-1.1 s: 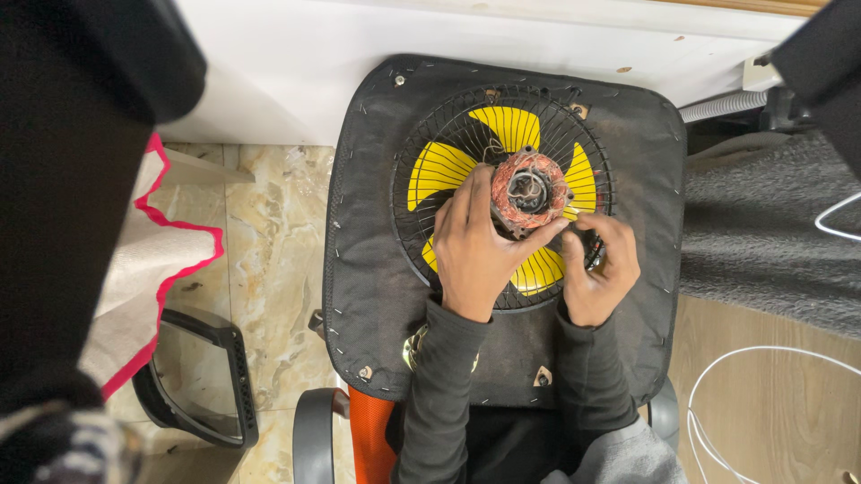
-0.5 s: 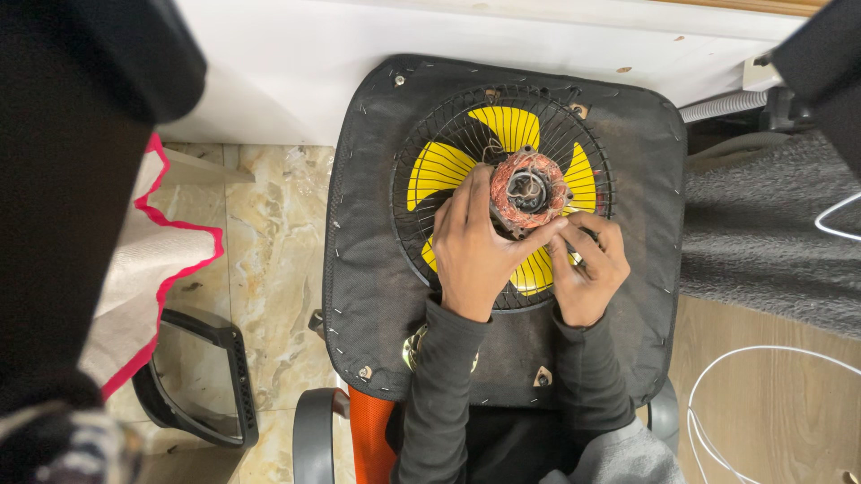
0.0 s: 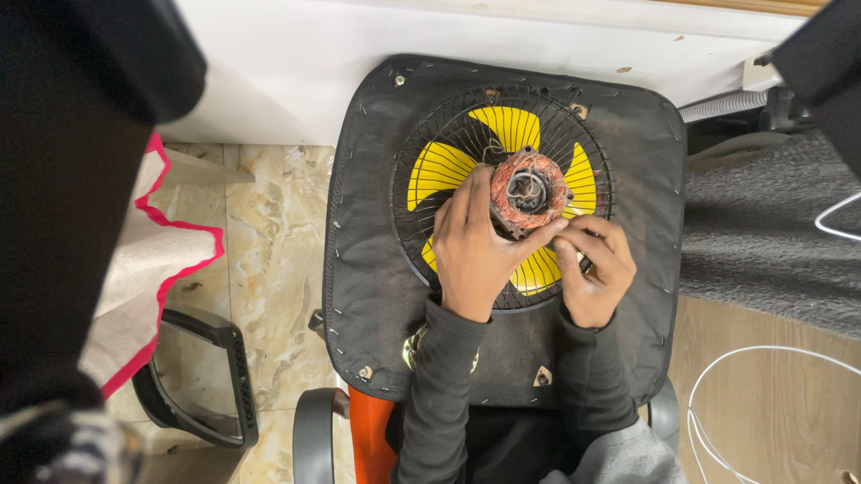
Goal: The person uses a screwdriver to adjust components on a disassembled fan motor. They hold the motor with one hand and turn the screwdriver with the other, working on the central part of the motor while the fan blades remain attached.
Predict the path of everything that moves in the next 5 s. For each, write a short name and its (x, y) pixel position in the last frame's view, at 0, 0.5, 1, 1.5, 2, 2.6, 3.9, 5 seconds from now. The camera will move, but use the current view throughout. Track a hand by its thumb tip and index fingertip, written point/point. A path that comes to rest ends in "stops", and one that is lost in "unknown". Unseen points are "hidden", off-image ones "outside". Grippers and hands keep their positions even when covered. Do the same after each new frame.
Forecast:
screwdriver: (583, 258) (575, 242) (574, 243) (573, 243) (573, 244) (575, 243) (597, 268) (597, 268)
left hand: (561, 222)/(485, 170) (566, 226)/(491, 164) (547, 228)/(505, 162) (537, 236)/(518, 158) (541, 235)/(517, 156) (545, 235)/(513, 154) (557, 230)/(507, 159) (430, 213)/(432, 192)
right hand: (555, 240)/(562, 227) (547, 238)/(576, 200) (549, 236)/(570, 201) (548, 235)/(567, 207) (550, 235)/(567, 205) (553, 233)/(571, 206) (621, 213)/(631, 192) (458, 345)/(433, 317)

